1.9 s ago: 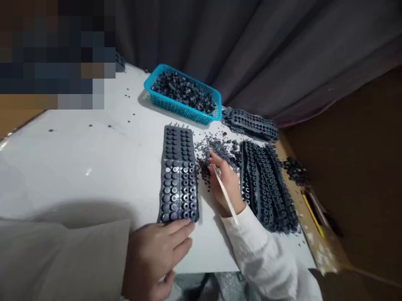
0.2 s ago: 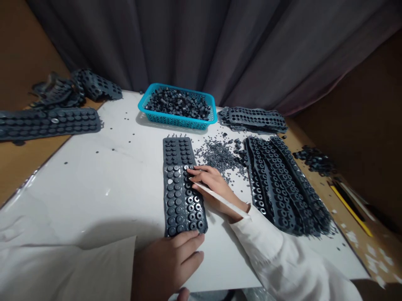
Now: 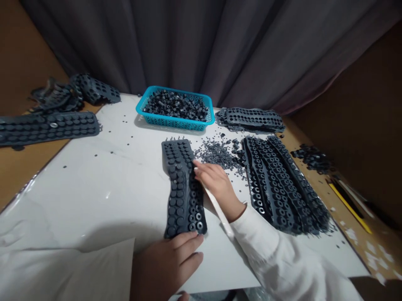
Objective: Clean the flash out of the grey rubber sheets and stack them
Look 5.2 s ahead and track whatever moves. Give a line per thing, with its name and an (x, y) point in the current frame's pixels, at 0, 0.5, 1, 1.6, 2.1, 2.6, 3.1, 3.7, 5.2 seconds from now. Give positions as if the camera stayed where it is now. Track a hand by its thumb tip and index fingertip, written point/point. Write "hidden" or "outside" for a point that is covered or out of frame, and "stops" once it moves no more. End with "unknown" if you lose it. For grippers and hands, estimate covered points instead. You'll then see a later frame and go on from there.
grey rubber sheet with round bumps: (184, 186) (183, 187) (183, 187) (183, 185) (184, 187) (184, 193) (184, 193) (184, 196) (186, 197)
thin white stick tool: (217, 207) (225, 191) (219, 200) (238, 183) (232, 188) (229, 193) (223, 201) (227, 188) (228, 177)
left hand: (193, 298)/(201, 257) (193, 292)/(200, 256) (191, 292)/(198, 256) (184, 234)/(193, 234) (192, 243)/(191, 246) (198, 260)/(198, 258) (197, 262)/(196, 259) (198, 263)/(197, 262) (191, 254)/(184, 272)
right hand: (197, 178)/(192, 175) (199, 178)/(196, 177) (197, 177)/(193, 176) (218, 165)/(215, 163) (209, 178)/(204, 174) (203, 184)/(199, 182) (205, 173)/(200, 170) (201, 180)/(198, 179) (203, 169)/(200, 168)

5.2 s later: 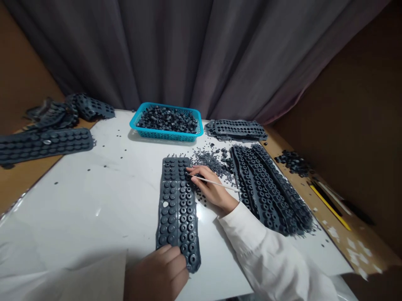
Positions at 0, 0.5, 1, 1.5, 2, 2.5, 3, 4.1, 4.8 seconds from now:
grey rubber sheet with round bumps: (178, 207) (179, 207) (179, 208) (180, 208) (182, 208) (184, 206) (167, 200) (170, 206) (172, 207)
thin white stick tool: (217, 184) (214, 196) (215, 180) (219, 176) (212, 188) (214, 191) (203, 174) (201, 178) (212, 162)
right hand: (193, 178)/(191, 177) (194, 174)/(190, 171) (194, 174)/(191, 172) (199, 166)/(196, 165) (197, 169)/(193, 168) (198, 168)/(191, 162) (183, 159)/(176, 156) (183, 167)/(178, 166) (190, 161)/(188, 161)

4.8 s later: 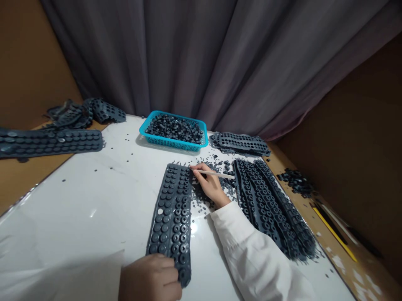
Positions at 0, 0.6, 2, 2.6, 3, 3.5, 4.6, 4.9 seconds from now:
thin white stick tool: (215, 174) (207, 188) (216, 223) (209, 242) (215, 237) (214, 224) (211, 220) (208, 223)
left hand: (183, 291)/(169, 300) (182, 294)/outside outside outside outside outside outside outside
right hand: (194, 170)/(192, 170) (194, 171)/(191, 169) (189, 210)/(187, 208) (193, 207)/(186, 203) (188, 217)/(186, 216) (195, 203)/(190, 198) (188, 200)/(185, 200) (192, 194)/(185, 191)

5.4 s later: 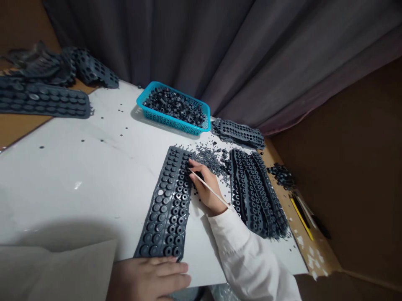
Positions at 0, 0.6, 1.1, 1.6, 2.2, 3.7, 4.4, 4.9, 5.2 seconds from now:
thin white stick tool: (211, 190) (206, 194) (218, 194) (227, 193) (243, 181) (213, 188) (207, 198) (205, 201) (211, 194)
left hand: (177, 295)/(188, 288) (177, 294)/(187, 292) (176, 296)/(187, 290) outside/(193, 297) (182, 172)/(184, 172) (180, 169)/(179, 171) stops
right hand: (193, 174)/(191, 171) (189, 176)/(185, 175) (196, 178)/(193, 175) (204, 173)/(202, 171) (218, 169)/(216, 172) (189, 176)/(189, 175) (187, 180)/(184, 182) (187, 181)/(182, 181) (192, 175)/(190, 174)

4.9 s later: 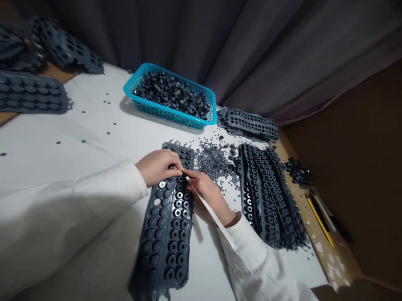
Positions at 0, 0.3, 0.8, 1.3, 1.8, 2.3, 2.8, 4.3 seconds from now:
thin white stick tool: (212, 213) (220, 206) (222, 200) (220, 201) (225, 197) (212, 194) (212, 193) (211, 182)
left hand: (181, 172)/(180, 173) (181, 173)/(180, 173) (181, 173)/(179, 173) (180, 173)/(180, 173) (183, 184)/(183, 179) (199, 289)/(205, 279) (200, 293)/(206, 281) (196, 288)/(206, 282)
right hand: (190, 188)/(184, 188) (196, 181)/(193, 180) (192, 185)/(191, 183) (192, 184)/(190, 184) (200, 176)/(196, 174) (190, 176)/(186, 174) (190, 175)/(186, 174) (191, 160)/(188, 161)

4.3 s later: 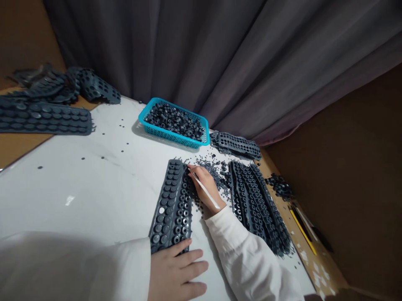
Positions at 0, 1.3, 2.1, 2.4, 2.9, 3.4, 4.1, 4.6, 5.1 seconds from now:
thin white stick tool: (207, 192) (215, 176) (225, 190) (223, 193) (225, 204) (224, 204) (220, 211) (215, 210) (221, 206)
left hand: (195, 294)/(204, 288) (194, 291)/(203, 287) (189, 170)/(190, 166) (188, 167)/(185, 166) (193, 171)/(194, 167) (193, 174)/(191, 171) (193, 176)/(190, 174) stops
right hand: (190, 174)/(188, 175) (204, 163)/(203, 163) (206, 174)/(204, 170) (203, 177)/(200, 173) (202, 184)/(200, 181) (204, 185)/(202, 183) (202, 186)/(198, 183) (201, 188)/(195, 182) (208, 181)/(204, 177)

